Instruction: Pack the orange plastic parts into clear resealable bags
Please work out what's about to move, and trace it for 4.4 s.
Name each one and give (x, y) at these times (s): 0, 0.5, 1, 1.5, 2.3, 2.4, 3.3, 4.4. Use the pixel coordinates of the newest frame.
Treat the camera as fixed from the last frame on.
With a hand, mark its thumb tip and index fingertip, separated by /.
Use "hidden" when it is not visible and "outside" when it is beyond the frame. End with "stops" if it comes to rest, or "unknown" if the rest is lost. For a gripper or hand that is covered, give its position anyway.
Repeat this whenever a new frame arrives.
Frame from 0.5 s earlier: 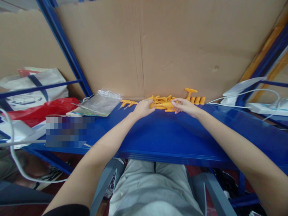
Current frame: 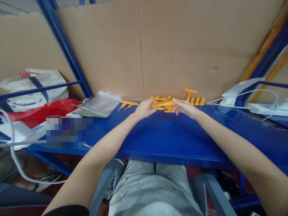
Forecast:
orange T-handle corkscrew: (153, 106) (152, 105) (152, 105) (152, 105) (152, 105) (152, 105) (152, 105) (175, 97)
orange plastic sleeve: (168, 104) (167, 104) (167, 105) (167, 105) (167, 105) (167, 105) (167, 105) (182, 100)
left hand: (154, 108)/(154, 105) (157, 106)/(153, 105) (157, 106)/(153, 105) (158, 106)/(154, 104) (157, 106)/(153, 104) (157, 106)/(154, 104) (157, 106)/(154, 104) (131, 109)/(132, 103)
right hand: (170, 98)/(173, 106) (169, 105)/(167, 104) (169, 99)/(171, 107) (169, 99)/(172, 108) (169, 100)/(172, 108) (169, 99)/(172, 109) (168, 101)/(171, 109) (178, 102)/(181, 98)

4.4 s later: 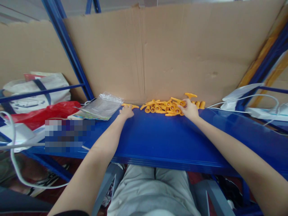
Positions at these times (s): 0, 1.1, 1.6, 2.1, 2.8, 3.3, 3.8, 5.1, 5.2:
orange plastic sleeve: (183, 104) (178, 105) (177, 105) (177, 105) (177, 105) (177, 105) (177, 105) hidden hidden
orange T-handle corkscrew: (135, 107) (136, 106) (135, 111) (135, 110) (135, 108) (137, 110) (134, 109) (148, 106) (148, 107)
orange plastic sleeve: (202, 105) (202, 105) hidden hidden (202, 108) (200, 109) (198, 111) (174, 107) (174, 107)
left hand: (132, 112)/(133, 106) (131, 106)/(134, 106) (132, 103)/(134, 102) (136, 108)/(134, 111) (138, 111)/(134, 115) (137, 111)/(137, 111) (136, 111)/(134, 110) (149, 110)/(151, 105) (149, 110)/(151, 105)
right hand: (179, 105)/(181, 101) (173, 104)/(175, 100) (194, 97)/(192, 95) (194, 105)/(192, 100) (202, 105)/(203, 106) unknown

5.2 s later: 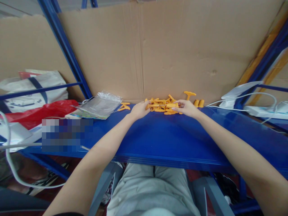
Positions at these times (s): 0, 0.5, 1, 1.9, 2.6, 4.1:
orange T-handle corkscrew: (147, 105) (149, 105) (152, 107) (151, 107) (152, 106) (176, 93)
orange plastic sleeve: (172, 106) (172, 106) (169, 107) (167, 107) (168, 106) (189, 94)
left hand: (148, 108)/(150, 103) (149, 108)/(151, 104) (154, 110)/(154, 105) (156, 109)/(153, 106) (158, 108)/(154, 107) (138, 102)/(136, 93)
right hand: (170, 108)/(172, 105) (171, 108)/(172, 105) (167, 110)/(168, 106) (168, 109)/(170, 108) (170, 100)/(170, 110) (188, 91)/(193, 93)

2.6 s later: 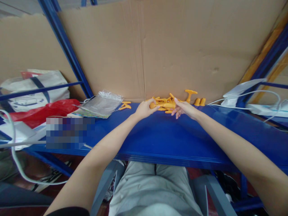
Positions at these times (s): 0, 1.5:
orange T-handle corkscrew: (153, 105) (177, 91)
orange plastic sleeve: (169, 105) (190, 92)
left hand: (159, 107)/(155, 105) (138, 100)/(137, 92)
right hand: (171, 99)/(171, 109) (189, 89)/(194, 91)

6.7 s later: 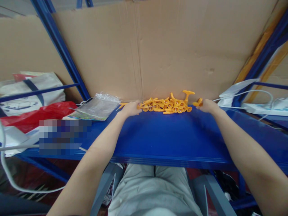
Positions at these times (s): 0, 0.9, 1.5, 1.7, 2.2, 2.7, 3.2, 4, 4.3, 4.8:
orange T-handle corkscrew: (139, 107) (148, 106) stops
left hand: (139, 110)/(140, 106) (148, 110)/(148, 105) (151, 108)/(152, 105) (151, 109)/(152, 105) (154, 109)/(150, 105) stops

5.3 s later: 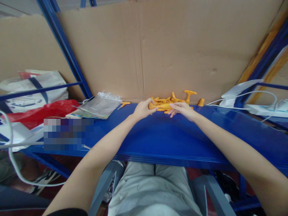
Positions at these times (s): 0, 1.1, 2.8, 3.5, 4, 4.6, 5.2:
orange T-handle corkscrew: (151, 106) (168, 97) hidden hidden hidden hidden hidden
orange plastic sleeve: (166, 106) (174, 99) hidden hidden hidden hidden hidden
orange T-handle corkscrew: (125, 104) (123, 104) (141, 109) (142, 109) (141, 109) (138, 110) (137, 112)
left hand: (157, 108)/(153, 104) (127, 109)/(124, 107) (145, 110)/(142, 114) (144, 110)/(142, 114) (144, 110)/(142, 114) (140, 110)/(139, 111) (135, 113)/(139, 110)
right hand: (167, 104)/(169, 109) (172, 101)/(171, 98) unknown

